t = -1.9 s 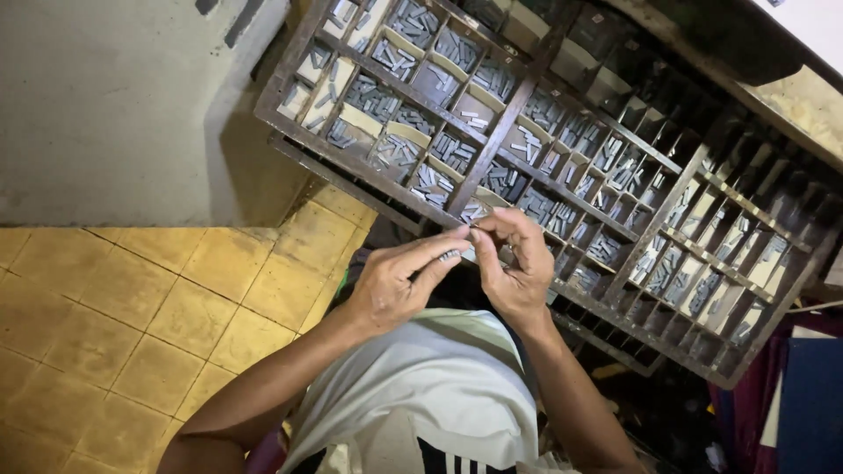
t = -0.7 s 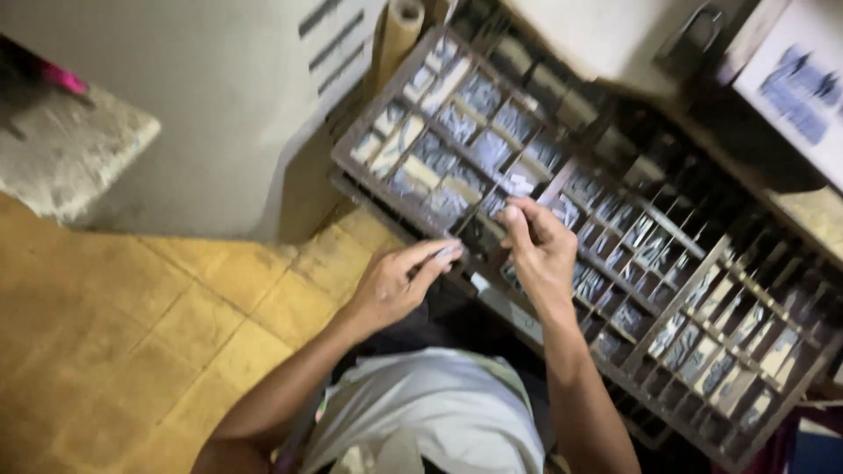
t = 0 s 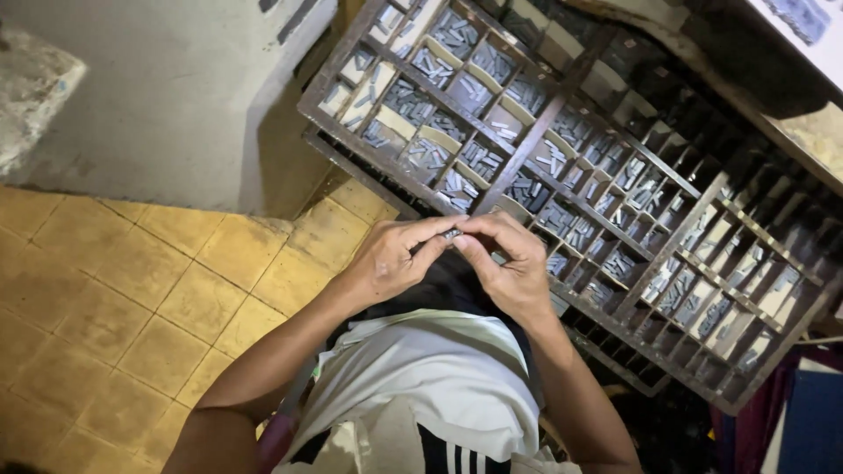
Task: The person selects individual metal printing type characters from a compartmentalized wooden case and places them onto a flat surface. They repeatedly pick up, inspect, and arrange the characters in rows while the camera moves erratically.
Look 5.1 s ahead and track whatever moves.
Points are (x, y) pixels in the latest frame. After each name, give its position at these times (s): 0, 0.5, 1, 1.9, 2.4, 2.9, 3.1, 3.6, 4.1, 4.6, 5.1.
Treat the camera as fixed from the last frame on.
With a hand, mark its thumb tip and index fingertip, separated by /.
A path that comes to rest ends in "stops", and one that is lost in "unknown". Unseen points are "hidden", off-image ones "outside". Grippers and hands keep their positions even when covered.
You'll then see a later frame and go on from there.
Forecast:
short row of metal type: (450, 236) (435, 250) (444, 253) (464, 261) (496, 265) (498, 258) (473, 254) (489, 254) (501, 266) (489, 265) (499, 261)
left hand: (447, 233)/(466, 214) (443, 258)/(454, 251) (454, 261)/(464, 249) (469, 269)/(483, 257) (488, 262)/(513, 244) (483, 265)/(504, 246) (475, 260)/(494, 242) (491, 261)/(510, 242) (497, 265)/(521, 244) (487, 271)/(509, 252) (498, 268)/(519, 248)
right hand: (456, 237)/(456, 225) (546, 257)/(549, 248) (529, 243)/(553, 222) (624, 222)/(624, 213) (503, 271)/(505, 257) (520, 257)/(519, 253) (589, 221)/(588, 217) (614, 197)/(615, 189) (503, 272)/(507, 256) (564, 266)/(561, 263) (661, 250)/(658, 236)

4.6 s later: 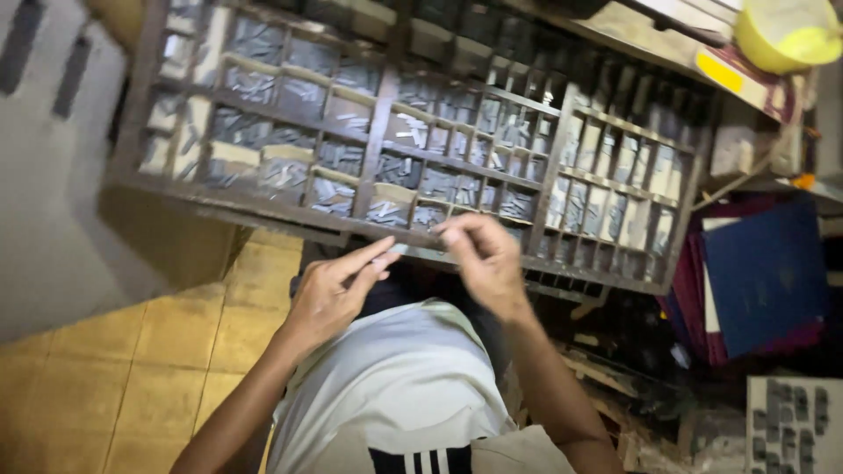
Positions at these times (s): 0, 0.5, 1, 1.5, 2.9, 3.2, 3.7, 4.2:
short row of metal type: (378, 261) (384, 254) (397, 254) (417, 239) (517, 195) (511, 198) (502, 177) (481, 143)
left hand: (378, 267)/(392, 240) (385, 260)/(398, 233) (392, 262)/(406, 231) (393, 261)/(402, 221) (336, 149)/(338, 135) stops
right hand: (451, 231)/(447, 230) (533, 180)/(526, 167) (410, 252)/(401, 243) (430, 239)/(425, 235) (516, 196)/(544, 173) (513, 198)/(537, 176) (504, 181)/(503, 171) (490, 167)/(484, 145)

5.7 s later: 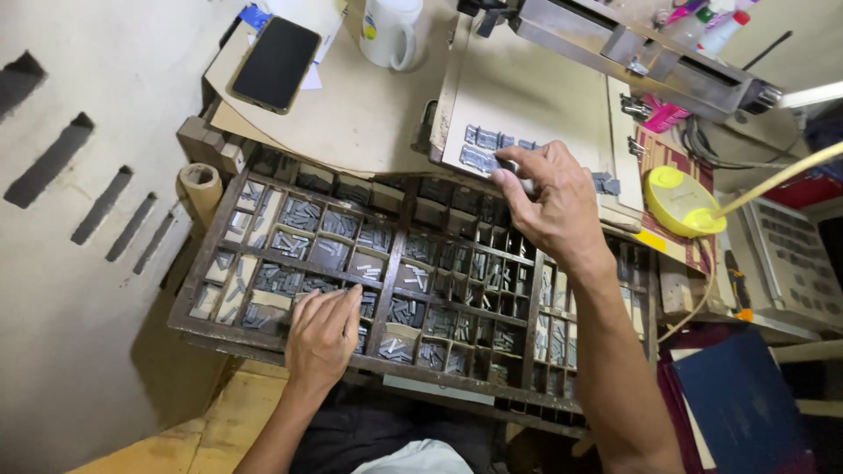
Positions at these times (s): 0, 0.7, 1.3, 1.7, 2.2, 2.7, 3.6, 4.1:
small block of metal type: (507, 166) (518, 178) (515, 179) (516, 178) (520, 189) (434, 367) (424, 406) (377, 386)
left hand: (357, 303)/(360, 288) (359, 306)/(363, 291) (355, 310)/(358, 298) (353, 310)/(356, 298) (353, 312)/(356, 302) (416, 386)/(430, 361) (418, 405)/(429, 389) (384, 397)/(387, 382)
right hand: (503, 174)/(499, 158) (516, 195)/(520, 173) (517, 189)/(525, 182) (517, 188)/(525, 179) (510, 201)/(528, 182) (427, 388)/(438, 355) (428, 405)/(432, 390) (416, 371)/(416, 363)

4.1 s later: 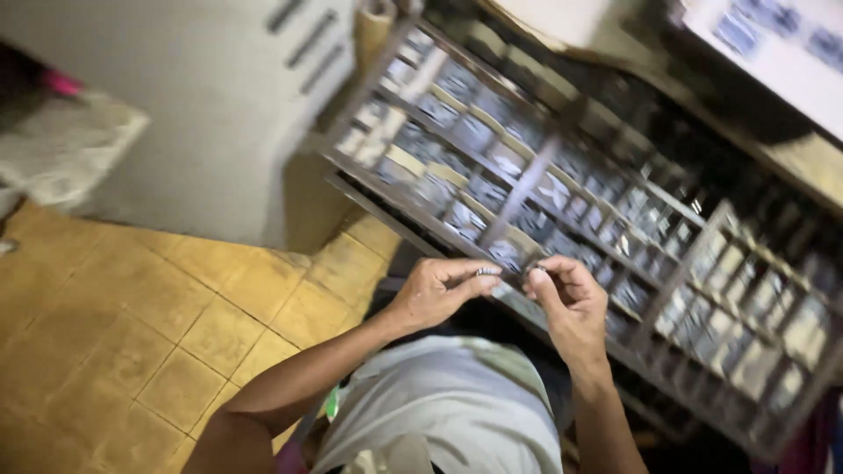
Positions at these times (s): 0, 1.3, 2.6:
small block of metal type: (487, 271) (381, 148) (389, 140)
left hand: (491, 284)/(498, 272) (379, 156)/(384, 145) (393, 143)/(397, 135)
right hand: (532, 273)/(534, 267) (465, 231)/(476, 202) (615, 287)/(616, 277)

